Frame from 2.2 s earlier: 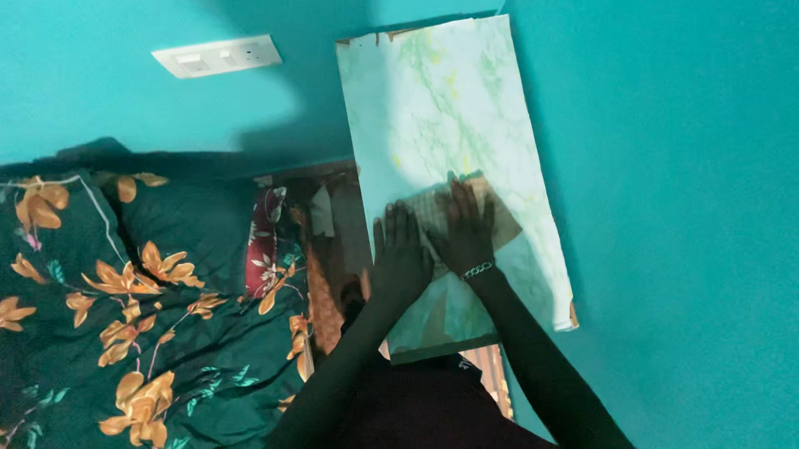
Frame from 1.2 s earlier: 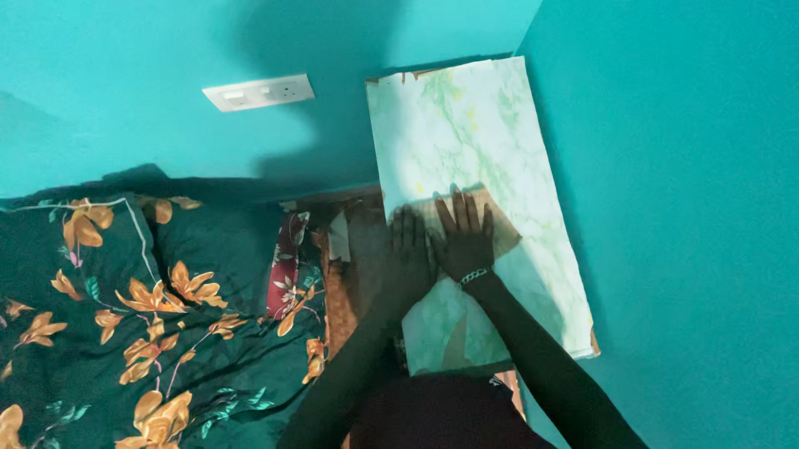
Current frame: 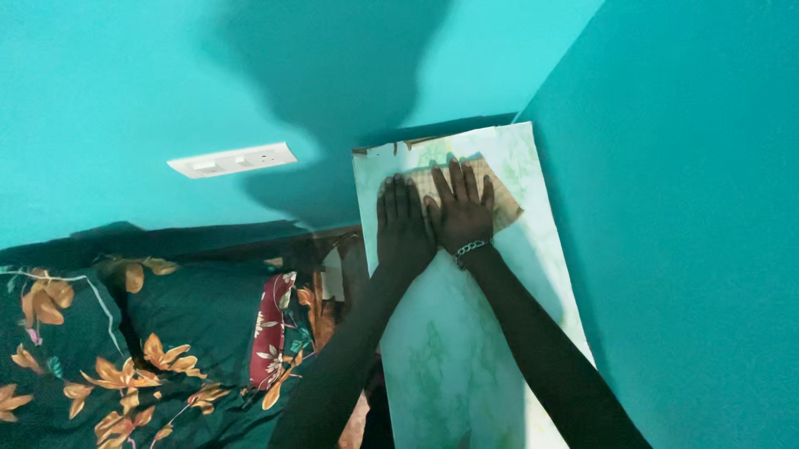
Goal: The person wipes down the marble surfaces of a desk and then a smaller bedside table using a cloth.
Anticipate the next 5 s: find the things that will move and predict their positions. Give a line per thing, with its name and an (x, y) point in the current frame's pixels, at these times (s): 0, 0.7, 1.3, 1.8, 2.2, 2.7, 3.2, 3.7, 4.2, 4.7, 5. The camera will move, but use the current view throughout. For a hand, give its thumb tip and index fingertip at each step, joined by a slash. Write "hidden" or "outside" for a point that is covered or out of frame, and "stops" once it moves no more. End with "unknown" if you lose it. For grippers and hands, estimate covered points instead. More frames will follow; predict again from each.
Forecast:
beige checkered cloth: (452, 202) (490, 251) (505, 264) (496, 180) (494, 191) (410, 199) (510, 258) (437, 315) (458, 437) (542, 410) (449, 423)
left hand: (428, 214)/(409, 183) (466, 262)/(450, 229) (477, 279)/(463, 242) (485, 187)/(470, 152) (477, 203)/(466, 169) (387, 224)/(361, 201) (490, 270)/(477, 232) (420, 335)/(396, 309) outside/(418, 426) (516, 418)/(512, 389) outside/(408, 422)
right hand: (429, 203)/(439, 169) (468, 245)/(483, 209) (481, 259)/(498, 225) (485, 173)/(508, 141) (482, 186)/(509, 155) (383, 209)/(387, 169) (491, 249)/(518, 216) (414, 316)/(423, 277) (431, 439)/(449, 400) (518, 394)/(541, 361) (429, 430)/(434, 391)

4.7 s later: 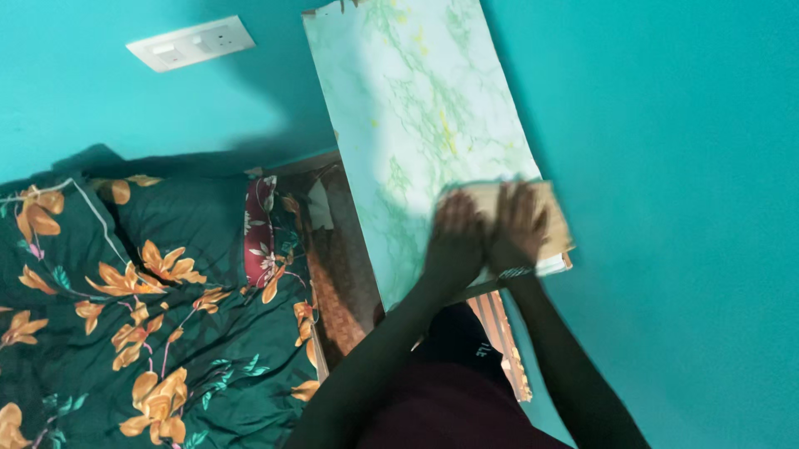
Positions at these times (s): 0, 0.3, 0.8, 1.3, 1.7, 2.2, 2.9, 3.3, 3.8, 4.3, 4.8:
beige checkered cloth: (503, 224) (422, 247) (493, 210) (469, 203) (465, 157) (441, 129) (431, 115) (434, 171) (435, 152) (435, 132) (435, 114)
left hand: (480, 233)/(475, 209) (410, 282)/(385, 249) (469, 222)/(456, 188) (445, 225)/(427, 188) (443, 173)/(424, 136) (418, 140)/(401, 104) (410, 129)/(394, 94) (413, 193)/(399, 161) (412, 176)/(397, 138) (413, 152)/(399, 113) (416, 132)/(399, 94)
right hand: (483, 220)/(500, 186) (406, 258)/(406, 221) (470, 206)/(492, 170) (444, 205)/(462, 166) (441, 154)/(459, 116) (418, 127)/(434, 90) (414, 115)/(430, 79) (414, 180)/(429, 137) (413, 151)/(431, 113) (416, 130)/(433, 93) (417, 110)/(435, 75)

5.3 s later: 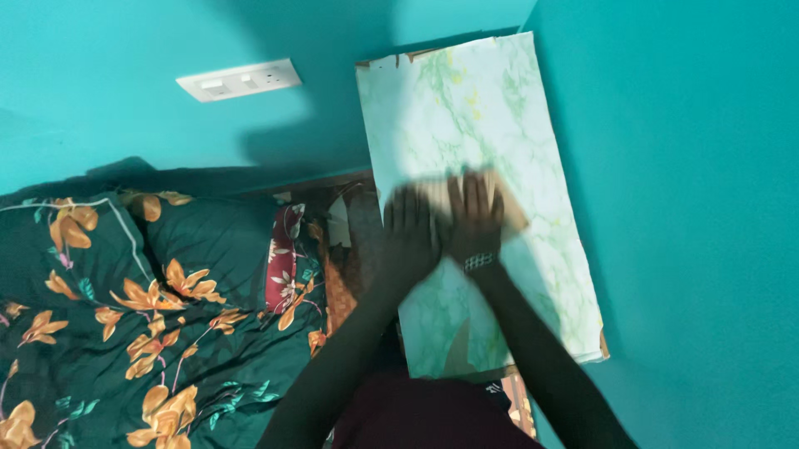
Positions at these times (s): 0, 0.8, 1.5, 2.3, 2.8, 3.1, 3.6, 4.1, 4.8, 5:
beige checkered cloth: (458, 213) (434, 102) (477, 85) (432, 168) (427, 142) (418, 90) (490, 74) (491, 181) (515, 264) (528, 213)
left hand: (434, 227)/(419, 196) (412, 119)/(392, 83) (457, 99)/(441, 62) (409, 184)/(388, 154) (403, 159)/(384, 131) (403, 110)/(379, 80) (473, 85)/(458, 50) (468, 191)/(456, 158) (491, 277)/(486, 240) (511, 222)/(505, 181)
right hand: (441, 212)/(455, 178) (412, 101)/(427, 64) (458, 81)/(476, 43) (411, 169)/(424, 133) (408, 148)/(418, 108) (402, 97)/(409, 60) (474, 74)/(491, 39) (472, 183)/(494, 146) (494, 261)/(522, 229) (516, 207)/(542, 178)

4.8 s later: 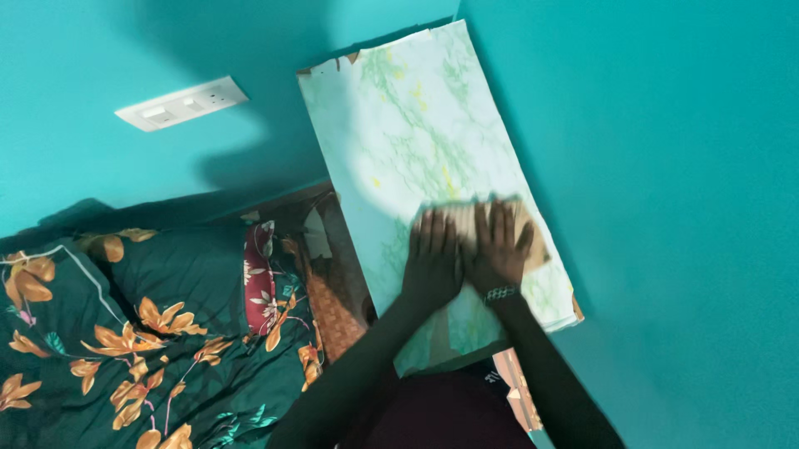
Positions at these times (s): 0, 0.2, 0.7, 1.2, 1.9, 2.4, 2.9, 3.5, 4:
beige checkered cloth: (481, 239) (486, 188) (488, 182) (464, 240) (482, 306) (483, 313) (457, 354) (493, 338) (455, 351)
left hand: (460, 255)/(448, 220) (471, 199)/(459, 161) (469, 204)/(459, 165) (441, 264)/(427, 224) (470, 335)/(449, 308) (482, 355)/(475, 318) (446, 368)/(434, 345) (484, 355)/(479, 327) (454, 352)/(453, 327)
right hand: (462, 240)/(482, 204) (474, 185)/(495, 152) (471, 182)/(495, 147) (442, 242)/(463, 206) (471, 312)/(477, 276) (487, 333)/(490, 300) (446, 377)/(460, 341) (488, 350)/(506, 328) (480, 351)/(470, 336)

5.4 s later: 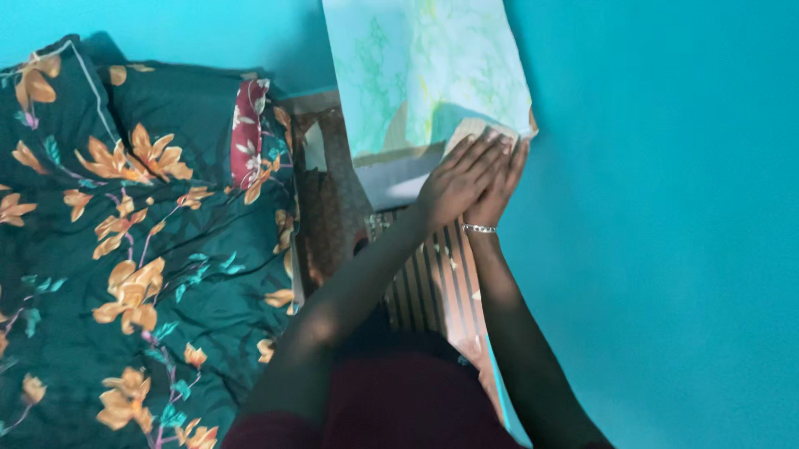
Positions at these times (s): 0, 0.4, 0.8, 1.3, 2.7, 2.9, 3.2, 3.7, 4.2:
beige checkered cloth: (482, 147) (475, 148) (428, 160) (469, 169) (380, 143) (467, 118) (440, 85) (441, 103) (456, 156)
left hand: (481, 181)/(498, 150) (455, 177)/(473, 150) (415, 194)/(428, 167) (450, 194)/(464, 173) (373, 181)/(376, 152) (460, 147)/(460, 125) (438, 114)/(437, 92) (440, 116)/(441, 90) (444, 182)/(451, 161)
right hand: (486, 166)/(508, 143) (473, 162)/(494, 141) (426, 181)/(450, 159) (468, 184)/(474, 164) (397, 166)/(388, 140) (465, 140)/(465, 117) (436, 104)/(440, 72) (445, 118)/(449, 86) (458, 181)/(460, 166)

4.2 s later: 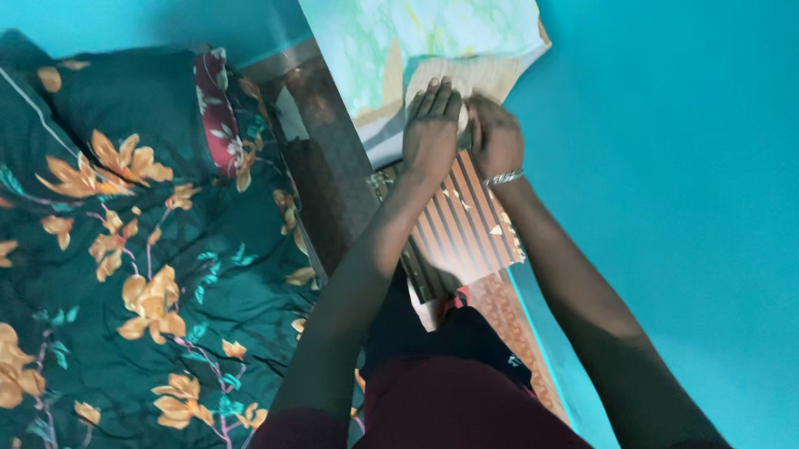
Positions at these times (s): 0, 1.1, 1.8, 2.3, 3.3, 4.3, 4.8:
beige checkered cloth: (462, 90) (462, 251) (473, 238) (442, 157) (456, 191) (446, 210) (415, 168)
left hand: (453, 123)/(456, 97) (465, 263)/(458, 245) (471, 252)/(465, 234) (441, 169)/(432, 151) (458, 211)/(448, 195) (447, 225)/(439, 207) (422, 180)/(409, 162)
right hand: (470, 118)/(467, 102) (464, 263)/(467, 242) (472, 252)/(478, 232) (444, 166)/(445, 146) (460, 208)/(461, 189) (451, 215)/(451, 196) (425, 170)/(421, 152)

